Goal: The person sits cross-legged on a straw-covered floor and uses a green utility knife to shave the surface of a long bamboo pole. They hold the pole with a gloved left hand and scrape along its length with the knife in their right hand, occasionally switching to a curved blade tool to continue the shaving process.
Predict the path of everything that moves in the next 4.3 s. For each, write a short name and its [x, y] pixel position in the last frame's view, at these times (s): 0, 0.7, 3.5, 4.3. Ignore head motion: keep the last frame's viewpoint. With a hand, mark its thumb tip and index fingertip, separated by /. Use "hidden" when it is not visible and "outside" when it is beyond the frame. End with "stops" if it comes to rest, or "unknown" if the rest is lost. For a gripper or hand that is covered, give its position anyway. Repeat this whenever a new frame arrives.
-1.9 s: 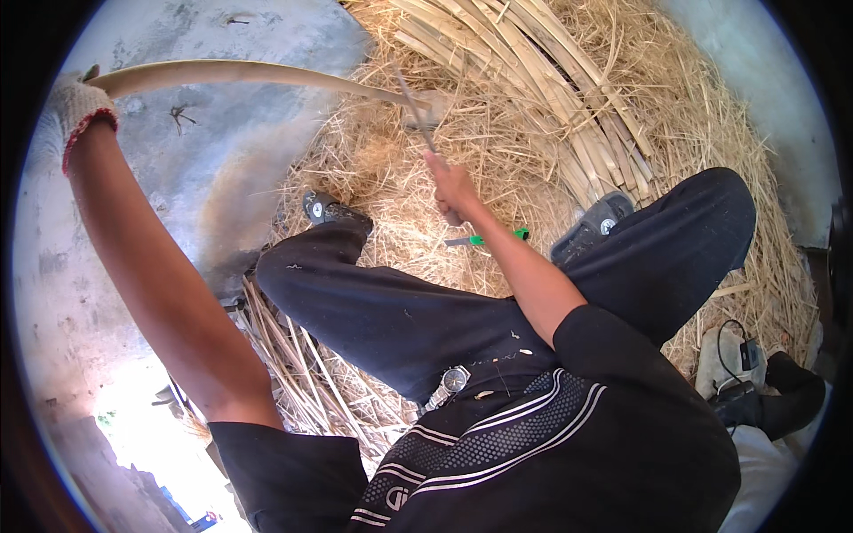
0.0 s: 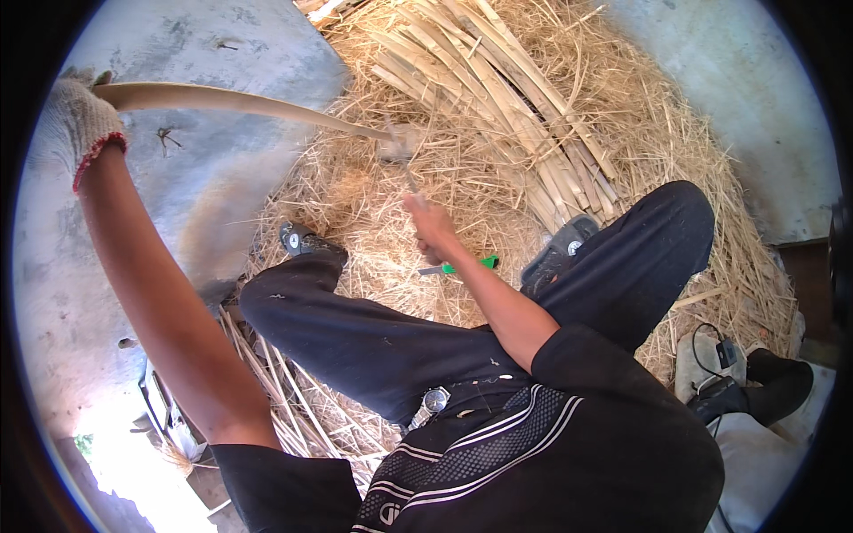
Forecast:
long bamboo strip: [280, 111] [234, 96] [217, 329] [256, 286]
machete with brown handle: [412, 183] [440, 194] [454, 195] [454, 195]
green utility knife: [460, 266] [460, 266] [229, 393] [271, 339]
right hand: [408, 197]/[416, 228] [442, 222]/[456, 229] [270, 423]/[277, 391] [298, 366]/[315, 349]

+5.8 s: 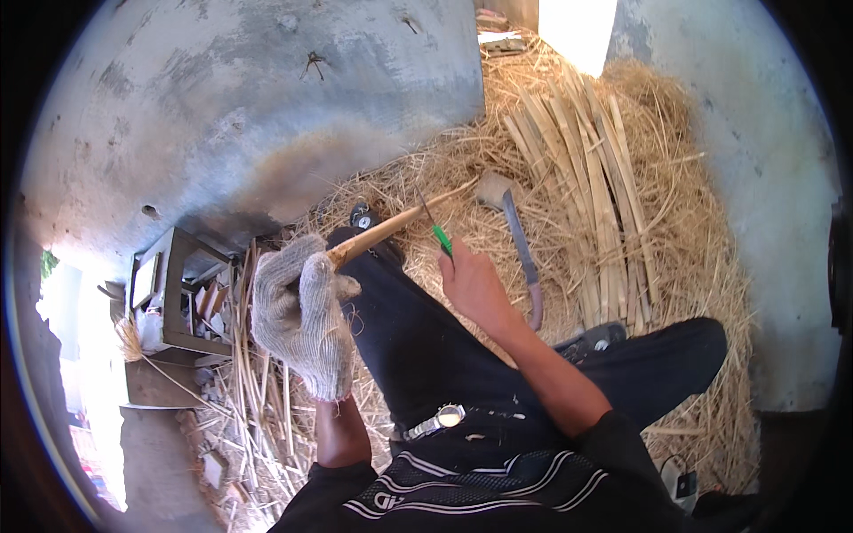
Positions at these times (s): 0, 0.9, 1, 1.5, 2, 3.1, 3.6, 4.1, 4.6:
long bamboo strip: [397, 221] [396, 219] [396, 214] [385, 244] [397, 294] [416, 292] [418, 286] [430, 288] [436, 295]
green utility knife: [441, 237] [400, 245] [444, 227] [434, 255] [400, 322] [425, 300] [425, 294] [400, 310] [438, 300]
left hand: [314, 254]/[312, 241] [304, 256]/[307, 248] [300, 251]/[307, 241] [156, 362]/[209, 351] [246, 339]/[250, 340] [234, 359]/[268, 391] [238, 359]/[275, 378] [270, 380]/[291, 381] [288, 386]/[307, 379]
right hand: [435, 256]/[448, 256] [413, 253]/[423, 247] [438, 241]/[449, 238] [427, 279]/[436, 275] [413, 338]/[424, 325] [431, 323]/[443, 316] [428, 314]/[444, 312] [415, 328]/[432, 326] [426, 329]/[446, 325]

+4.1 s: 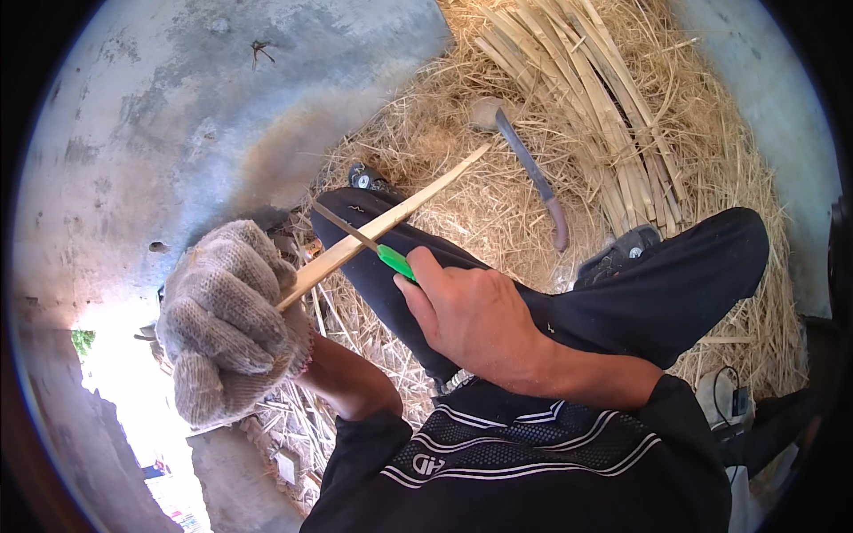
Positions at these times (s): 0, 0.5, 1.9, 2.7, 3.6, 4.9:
long bamboo strip: [384, 223] [384, 227] [392, 208] [373, 205] [390, 179] [369, 177]
green utility knife: [393, 259] [431, 237] [398, 253] [387, 224] [504, 207] [473, 193]
left hand: [218, 368]/[257, 363] [227, 370]/[267, 359] [180, 285]/[231, 321] [161, 286]/[203, 304] [151, 250]/[193, 264] [141, 256]/[182, 281]
right hand: [413, 275]/[433, 268] [426, 272]/[448, 263] [414, 266]/[433, 253] [415, 237]/[433, 226] [497, 205]/[507, 212] [470, 204]/[484, 204]

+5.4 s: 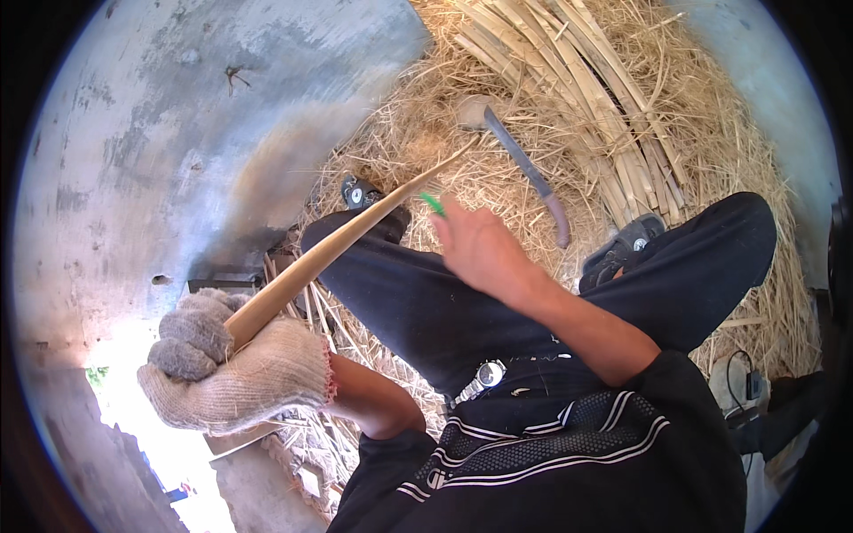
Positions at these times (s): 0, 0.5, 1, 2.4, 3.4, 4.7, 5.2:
long bamboo strip: [357, 227] [346, 219] [358, 210] [347, 229] [356, 237] [358, 284] [351, 274]
green utility knife: [432, 203] [413, 204] [436, 181] [549, 124] [509, 127] [418, 257] [386, 275]
left hand: [148, 350]/[195, 375] [146, 351]/[186, 349] [139, 340]/[185, 357] [144, 349]/[187, 343] [193, 382]/[230, 396] [220, 396]/[260, 394] [199, 378]/[238, 379]
right hand: [431, 220]/[449, 220] [416, 221]/[429, 215] [436, 197]/[447, 188] [540, 122]/[545, 124] [497, 131]/[515, 137] [413, 281]/[430, 274] [399, 280]/[421, 273]

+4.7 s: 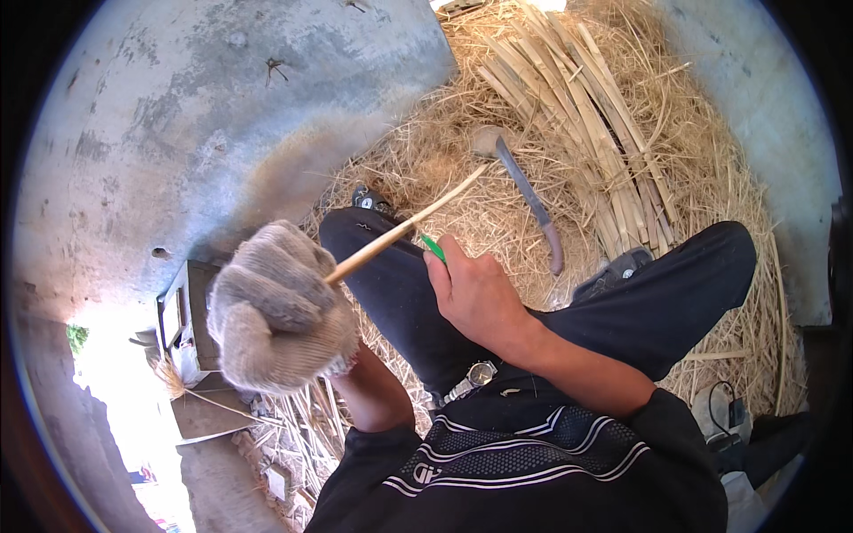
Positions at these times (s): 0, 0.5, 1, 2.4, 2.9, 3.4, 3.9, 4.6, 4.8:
long bamboo strip: [400, 231] [393, 225] [409, 213] [389, 210] [408, 197] [386, 199] [392, 200] [375, 204] [359, 212]
green utility knife: [432, 247] [401, 260] [445, 226] [402, 230] [393, 233] [383, 238] [427, 200] [408, 200] [381, 215]
left hand: [252, 309]/[286, 322] [233, 292]/[268, 306] [235, 270]/[266, 302] [179, 278]/[224, 258] [196, 269]/[226, 260] [166, 283]/[229, 285] [178, 289]/[234, 276] [175, 282]/[216, 292] [176, 286]/[215, 283]
right hand: [425, 266]/[440, 263] [413, 264]/[432, 263] [437, 242]/[449, 241] [425, 233]/[432, 224] [495, 229]/[501, 233] [397, 247]/[410, 244] [426, 215]/[436, 209] [413, 216]/[425, 210] [391, 221]/[406, 217]

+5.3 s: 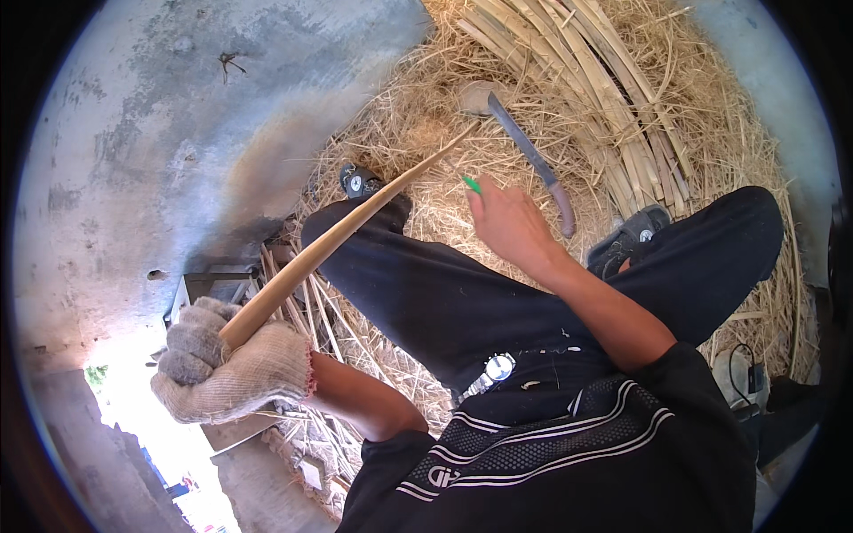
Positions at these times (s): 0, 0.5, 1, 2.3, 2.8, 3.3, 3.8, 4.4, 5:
long bamboo strip: [349, 224] [345, 222] [364, 221] [355, 218] [358, 220] [362, 234] [358, 243] [372, 247] [401, 267]
green utility knife: [472, 184] [379, 219] [472, 182] [447, 173] [371, 264] [389, 242] [380, 250] [403, 234] [393, 297]
left hand: [153, 382]/[205, 375] [152, 379]/[199, 371] [159, 374]/[213, 383] [156, 345]/[199, 368] [179, 388]/[223, 390] [215, 403]/[242, 398] [185, 387]/[226, 388] [219, 420]/[260, 400] [252, 440]/[281, 420]
right hand: [469, 198]/[481, 197] [394, 238]/[402, 223] [470, 196]/[481, 193] [453, 191]/[459, 190] [378, 281]/[401, 274] [397, 258]/[418, 249] [389, 272]/[410, 262] [412, 255]/[430, 252] [403, 308]/[426, 303]

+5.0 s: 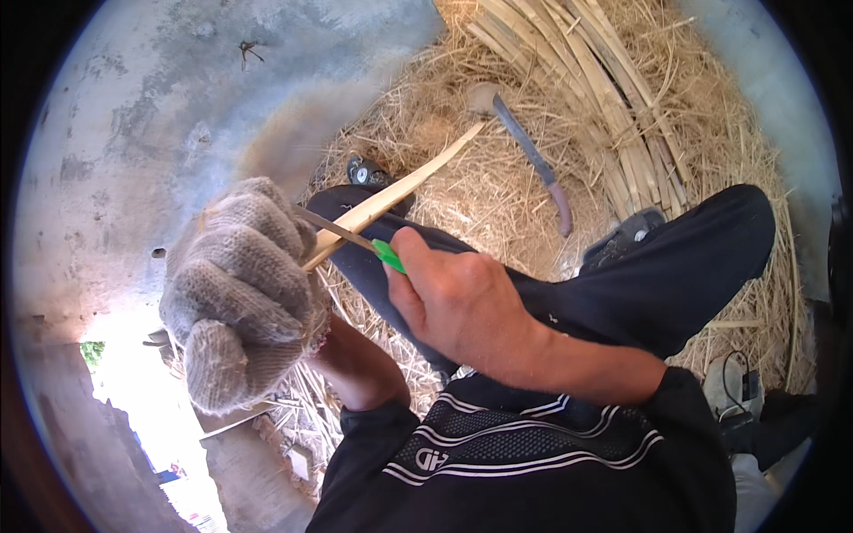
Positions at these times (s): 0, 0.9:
long bamboo strip: [389, 196] [413, 253]
green utility knife: [386, 253] [477, 193]
left hand: [236, 338]/[267, 333] [248, 308]/[283, 326]
right hand: [395, 264]/[417, 261] [459, 212]/[471, 209]

